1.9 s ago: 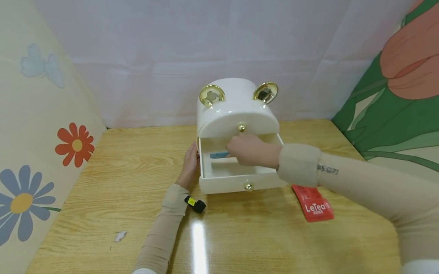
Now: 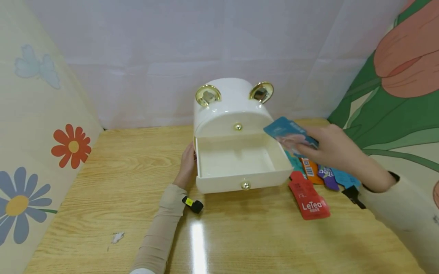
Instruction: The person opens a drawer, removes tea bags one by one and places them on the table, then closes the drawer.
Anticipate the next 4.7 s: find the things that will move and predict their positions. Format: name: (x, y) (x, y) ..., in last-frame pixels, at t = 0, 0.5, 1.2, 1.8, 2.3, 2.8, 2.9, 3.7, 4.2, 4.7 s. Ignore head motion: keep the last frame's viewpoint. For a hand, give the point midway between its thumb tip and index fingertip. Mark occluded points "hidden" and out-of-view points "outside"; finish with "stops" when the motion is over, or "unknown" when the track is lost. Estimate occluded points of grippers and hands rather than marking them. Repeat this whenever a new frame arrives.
blue tea bag with pink flower print: (292, 135) (316, 146) (327, 176) (324, 188) stops
right hand: (312, 147) (334, 157) (338, 175) (341, 184) (341, 193) (326, 177) (316, 175) (263, 190) (254, 190) (254, 186)

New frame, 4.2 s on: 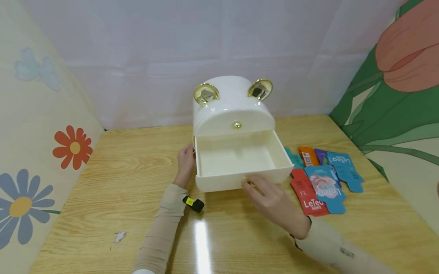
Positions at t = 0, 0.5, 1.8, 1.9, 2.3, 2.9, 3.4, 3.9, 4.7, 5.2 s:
white rectangular drawer with gold knob: (244, 167) (242, 164) (236, 145) (236, 145) (235, 142) stops
right hand: (253, 188) (253, 185) (246, 155) (246, 154) (244, 149) (243, 146) (244, 159) (241, 162) (242, 163) (243, 169)

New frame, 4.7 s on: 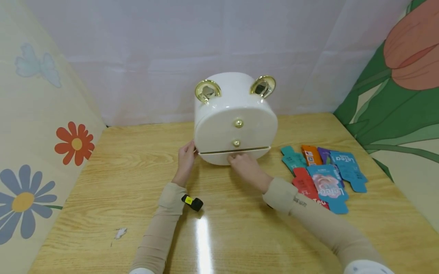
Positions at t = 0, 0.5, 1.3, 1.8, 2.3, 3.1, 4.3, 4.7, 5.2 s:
white curved drawer with gold knob: (235, 157) (236, 160) (238, 168) (240, 172) stops
right hand: (244, 161) (245, 168) (249, 182) (252, 190) (253, 194) (257, 175) (246, 170) (248, 165) (253, 165)

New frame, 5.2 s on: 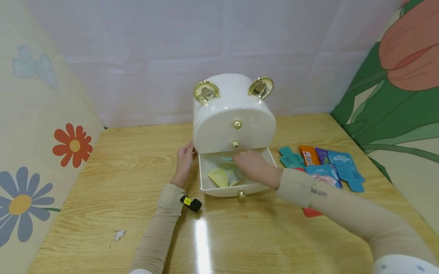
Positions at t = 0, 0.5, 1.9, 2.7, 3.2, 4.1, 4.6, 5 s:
mint green tea bag: (230, 160) (237, 159) (303, 166) (342, 177) (359, 190) (355, 193) (352, 193) (342, 192)
right hand: (251, 165) (260, 165) (319, 172) (359, 182) (376, 195) (377, 195) (365, 186) (333, 171)

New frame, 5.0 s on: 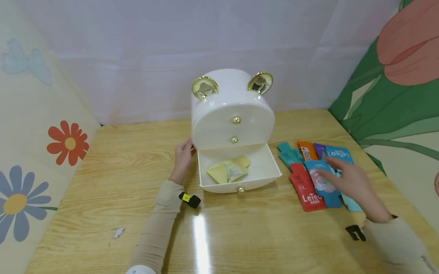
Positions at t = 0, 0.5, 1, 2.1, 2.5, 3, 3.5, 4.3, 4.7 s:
yellow tea bag: (229, 170) (229, 170) (229, 170) (225, 173) (225, 175) (227, 174) (228, 164) (268, 149) (313, 149)
right hand: (331, 166) (303, 156) (260, 160) (237, 172) (235, 173) (239, 169) (246, 162) (284, 150) (321, 147)

